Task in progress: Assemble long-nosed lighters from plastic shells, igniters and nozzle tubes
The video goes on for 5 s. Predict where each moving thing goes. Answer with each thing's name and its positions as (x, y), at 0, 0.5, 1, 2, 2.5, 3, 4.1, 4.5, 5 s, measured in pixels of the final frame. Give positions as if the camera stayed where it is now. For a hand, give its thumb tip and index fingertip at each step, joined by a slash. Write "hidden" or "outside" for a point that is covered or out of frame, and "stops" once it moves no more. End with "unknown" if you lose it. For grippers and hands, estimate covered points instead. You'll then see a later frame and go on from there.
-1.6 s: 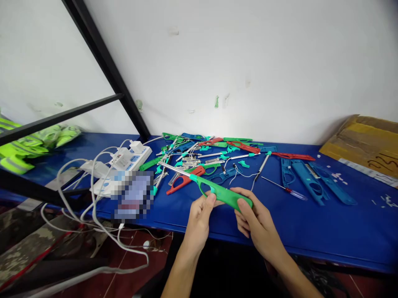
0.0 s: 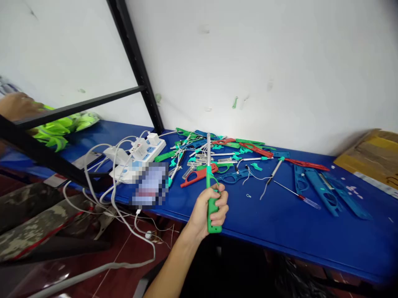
green long-nosed lighter: (210, 182) (215, 182) (207, 181) (205, 177) (207, 173) (203, 180) (210, 179) (210, 178) (212, 177)
red-handled screwdriver: (298, 195) (298, 195) (298, 195) (298, 195) (298, 195) (300, 197) (264, 235) (263, 234) (259, 228)
left hand: (223, 194)/(220, 190) (226, 195)/(224, 191) (222, 190)/(219, 187) (225, 186)/(220, 185) (230, 186)/(225, 187) (220, 188)/(216, 185) (229, 184)/(221, 185) stops

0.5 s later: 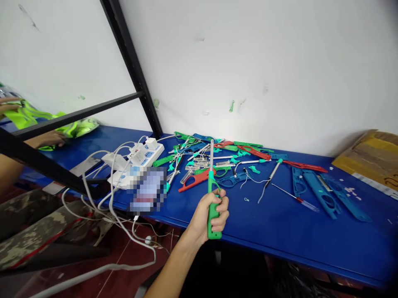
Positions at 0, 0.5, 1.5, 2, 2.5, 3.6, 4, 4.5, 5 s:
green long-nosed lighter: (212, 187) (204, 186) (202, 182) (203, 179) (200, 185) (206, 184) stops
red-handled screwdriver: (296, 198) (296, 198) (296, 198) (296, 198) (298, 200) (261, 241) (260, 241) (255, 234) (254, 238)
left hand: (223, 200)/(221, 196) (218, 195)/(216, 192) (221, 191)/(216, 190) (226, 191)/(221, 192) (216, 193)/(213, 190) (225, 189)/(218, 190) stops

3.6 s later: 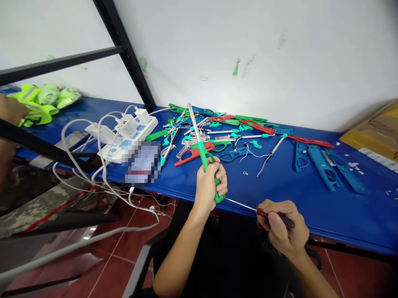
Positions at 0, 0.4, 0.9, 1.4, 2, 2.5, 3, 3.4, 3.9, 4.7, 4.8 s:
red-handled screwdriver: (259, 211) (259, 211) (255, 205) (253, 208) (258, 206) stops
right hand: (268, 212)/(263, 213) (267, 211)/(263, 214) (260, 217)/(254, 204) (260, 217)/(262, 214) (259, 211)/(266, 208) (258, 209)/(261, 201) (257, 209)/(259, 200) (263, 209)/(265, 207) (257, 205)/(264, 204) (257, 206)/(252, 204) (256, 205)/(252, 200)

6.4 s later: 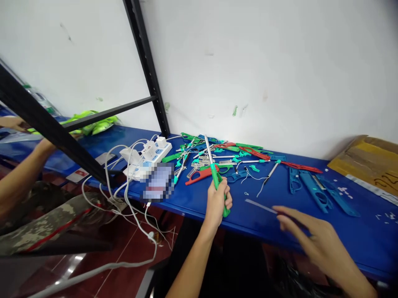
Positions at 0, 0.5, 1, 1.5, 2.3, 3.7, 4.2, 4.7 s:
green long-nosed lighter: (215, 176) (222, 178) (229, 186) (244, 179) (235, 183) hidden hidden hidden
red-handled screwdriver: (275, 213) (290, 207) stops
left hand: (229, 178)/(226, 181) (223, 177)/(230, 176) (240, 190)/(242, 192) (235, 188)/(232, 179) (232, 185)/(232, 182) (218, 185)/(220, 181) (231, 180)/(232, 177) (230, 185)/(235, 179)
right hand: (279, 219)/(271, 210) (256, 204)/(256, 185) (233, 204)/(225, 195) (247, 196)/(240, 193) (239, 197)/(237, 203) unknown

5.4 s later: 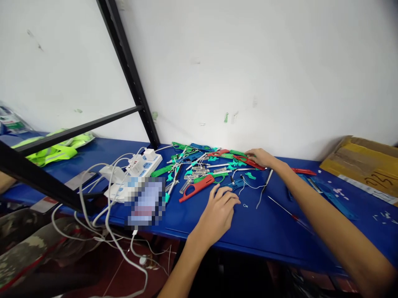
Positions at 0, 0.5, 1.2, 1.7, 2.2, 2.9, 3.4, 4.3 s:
green lighter shell half: (239, 153) (250, 164) (263, 227) (244, 215) (247, 216) (244, 215) stops
metal nozzle tube with teal collar: hidden hidden (221, 170) (221, 170) (221, 170) (221, 170) (225, 172) (220, 157)
red lighter shell half: (250, 162) (250, 162) (250, 162) (250, 162) (250, 162) (250, 162) (251, 168) (251, 175)
left hand: (230, 205)/(242, 205) (231, 205)/(243, 207) (239, 220)/(234, 204) (224, 189)/(225, 190) (220, 173)/(217, 167) (204, 168)/(205, 167) (219, 174)/(218, 169) (220, 157)/(219, 159)
right hand: (246, 159)/(245, 155) (248, 161)/(248, 157) (254, 232)/(251, 220) (247, 242)/(239, 221) (248, 237)/(241, 219) (252, 239)/(242, 217) (238, 176)/(233, 174) (251, 167)/(244, 166)

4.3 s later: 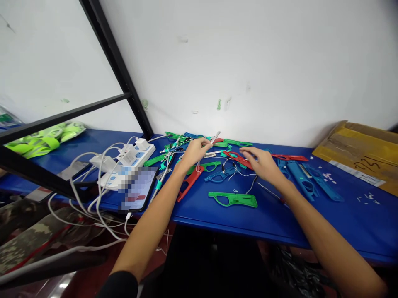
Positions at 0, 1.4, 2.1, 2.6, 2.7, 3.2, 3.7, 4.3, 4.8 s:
metal nozzle tube with teal collar: (210, 143) (250, 149) (233, 163) (217, 186) (216, 187) (213, 188) (215, 186) (217, 190) (217, 193)
red lighter shell half: (241, 161) hidden (275, 155) stops
left hand: (212, 144)/(212, 146) (230, 152)/(231, 139) (228, 153)/(225, 158) (205, 192)/(202, 191) (204, 195)/(203, 194) (205, 197)/(209, 193) (211, 199)/(215, 187) (218, 198)/(223, 193) (218, 200)/(222, 197)
right hand: (243, 154)/(236, 153) (259, 150)/(255, 148) (231, 188)/(225, 190) (245, 198)/(239, 194) (246, 199)/(241, 194) (243, 202)/(236, 194) (240, 200)/(235, 197) (240, 199)/(237, 200) (238, 200)/(237, 200)

